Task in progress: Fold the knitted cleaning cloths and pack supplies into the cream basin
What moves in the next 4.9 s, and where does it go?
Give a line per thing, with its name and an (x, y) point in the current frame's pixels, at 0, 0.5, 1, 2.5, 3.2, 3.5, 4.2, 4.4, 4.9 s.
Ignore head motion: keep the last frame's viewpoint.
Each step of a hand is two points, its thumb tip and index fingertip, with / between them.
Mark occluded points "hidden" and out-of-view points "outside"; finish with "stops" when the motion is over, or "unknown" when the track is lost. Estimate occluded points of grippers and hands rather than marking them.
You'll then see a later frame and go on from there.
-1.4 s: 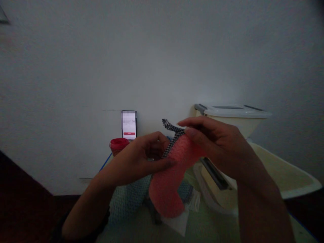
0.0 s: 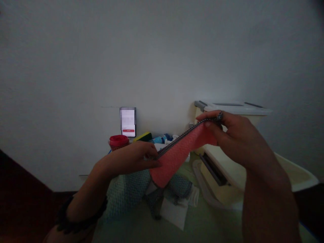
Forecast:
pink knitted cloth with checkered trim: (181, 152) (173, 150) (170, 145) (149, 145) (172, 139) (167, 138) (153, 143) (155, 147) (174, 148)
left hand: (161, 164)/(158, 169) (144, 146)/(135, 147) (138, 136)/(132, 135) (148, 127)/(147, 127) (133, 130)/(133, 130) (126, 129)/(126, 129) (129, 122)/(131, 121) (149, 132)/(156, 130) (154, 138)/(154, 131)
right hand: (210, 125)/(197, 120) (215, 135)/(201, 134) (205, 137)/(199, 137) (156, 159)/(158, 155) (202, 132)/(199, 136) (201, 128)/(193, 130) (193, 141)/(182, 139) (169, 143)/(165, 128) (180, 130)/(174, 122)

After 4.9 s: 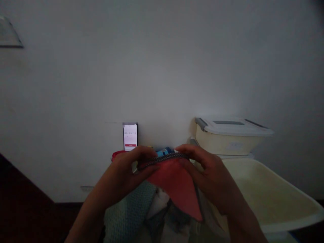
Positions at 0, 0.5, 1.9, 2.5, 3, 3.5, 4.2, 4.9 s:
pink knitted cloth with checkered trim: (175, 180) (175, 185) (160, 201) (178, 182) (184, 176) (183, 185) (162, 183) (169, 172)
left hand: (156, 168)/(156, 160) (154, 162)/(153, 158) (173, 173)/(167, 171) (144, 180)/(143, 174) (136, 185)/(138, 190) (172, 184)/(172, 184) (151, 156)/(153, 147) (156, 155)/(155, 141)
right hand: (181, 160)/(175, 151) (179, 162)/(176, 160) (179, 156)/(180, 160) (221, 138)/(223, 143) (213, 139)/(214, 144) (181, 161)/(183, 147) (181, 167)/(172, 156) (188, 161)/(177, 155)

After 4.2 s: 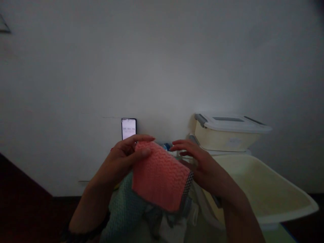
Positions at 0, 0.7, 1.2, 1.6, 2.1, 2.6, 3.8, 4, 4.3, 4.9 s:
pink knitted cloth with checkered trim: (161, 177) (168, 166) (168, 165) (167, 163) (154, 169) (166, 185) (165, 166) (164, 160) (166, 163) (170, 162)
left hand: (151, 150)/(152, 141) (155, 150)/(154, 136) (150, 143)/(150, 139) (150, 144)/(149, 140) (154, 147)/(152, 148) (168, 163)/(161, 158) (156, 162)/(159, 157) (154, 158)/(158, 152) (155, 158)/(156, 153) (151, 149)/(157, 149)
right hand: (180, 162)/(171, 151) (187, 155)/(176, 150) (187, 153)/(176, 147) (187, 151)/(175, 145) (193, 153)/(180, 136) (173, 160)/(169, 160) (190, 161)/(186, 165) (189, 163)/(184, 163) (188, 159)/(191, 164) (189, 156)/(191, 160)

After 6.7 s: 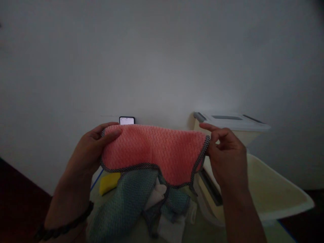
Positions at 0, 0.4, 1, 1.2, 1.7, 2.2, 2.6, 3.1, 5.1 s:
pink knitted cloth with checkered trim: (154, 151) (148, 147) (157, 145) (163, 146) (168, 145) (163, 145) (159, 144) (156, 147) (138, 174)
left hand: (124, 131)/(121, 126) (121, 131)/(119, 127) (118, 129)/(112, 131) (127, 136)/(117, 139) (127, 140)/(125, 135) (121, 134)/(119, 133) (122, 132)/(119, 130) (120, 131)/(118, 130) (128, 139)/(127, 128)
right hand: (202, 137)/(210, 144) (206, 129)/(185, 133) (202, 130)/(199, 126) (206, 129)/(203, 125) (213, 128)/(210, 125) (212, 130)/(210, 122) (195, 135)/(200, 122) (202, 131)/(200, 149) (144, 189)/(144, 177)

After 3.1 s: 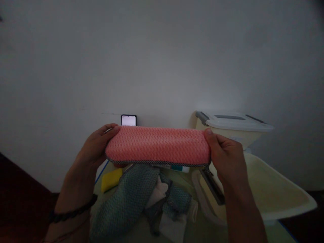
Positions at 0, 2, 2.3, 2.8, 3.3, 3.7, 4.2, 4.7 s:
pink knitted cloth with checkered trim: (159, 146) (141, 172) (136, 172) (157, 154) (149, 183) (161, 182) (170, 167) (168, 163)
left hand: (123, 130)/(120, 129) (131, 138)/(130, 127) (96, 124)/(93, 117) (119, 132)/(119, 132) (146, 148)/(145, 138) (135, 128)/(156, 139) (154, 156)/(141, 120) (153, 157)/(157, 141)
right hand: (206, 131)/(203, 149) (147, 187)/(146, 176) (161, 174)/(163, 176) (190, 143)/(193, 147) (160, 195)/(154, 171) (169, 149)/(164, 150) (176, 143)/(173, 141) (178, 142)/(180, 140)

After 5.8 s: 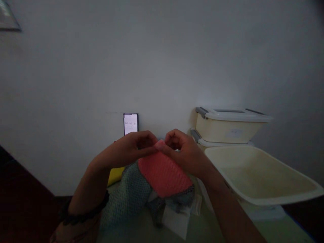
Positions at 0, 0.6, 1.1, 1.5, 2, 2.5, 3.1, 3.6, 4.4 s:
pink knitted cloth with checkered trim: (164, 171) (159, 163) (165, 163) (157, 153) (161, 150) (156, 147) (156, 153) (153, 163) (167, 170)
left hand: (160, 150)/(159, 151) (148, 148)/(151, 140) (154, 163)/(158, 158) (150, 148)/(147, 148) (147, 141)/(148, 139) (143, 134)/(143, 133) (142, 135)/(144, 134) (153, 141)/(155, 141) (165, 148)/(165, 146)
right hand: (158, 148)/(166, 146) (167, 151)/(165, 149) (170, 153)/(168, 150) (172, 151)/(170, 154) (175, 142)/(180, 140) (175, 144)/(181, 142) (175, 143)/(179, 145) (168, 164)/(166, 151) (172, 145)/(171, 145)

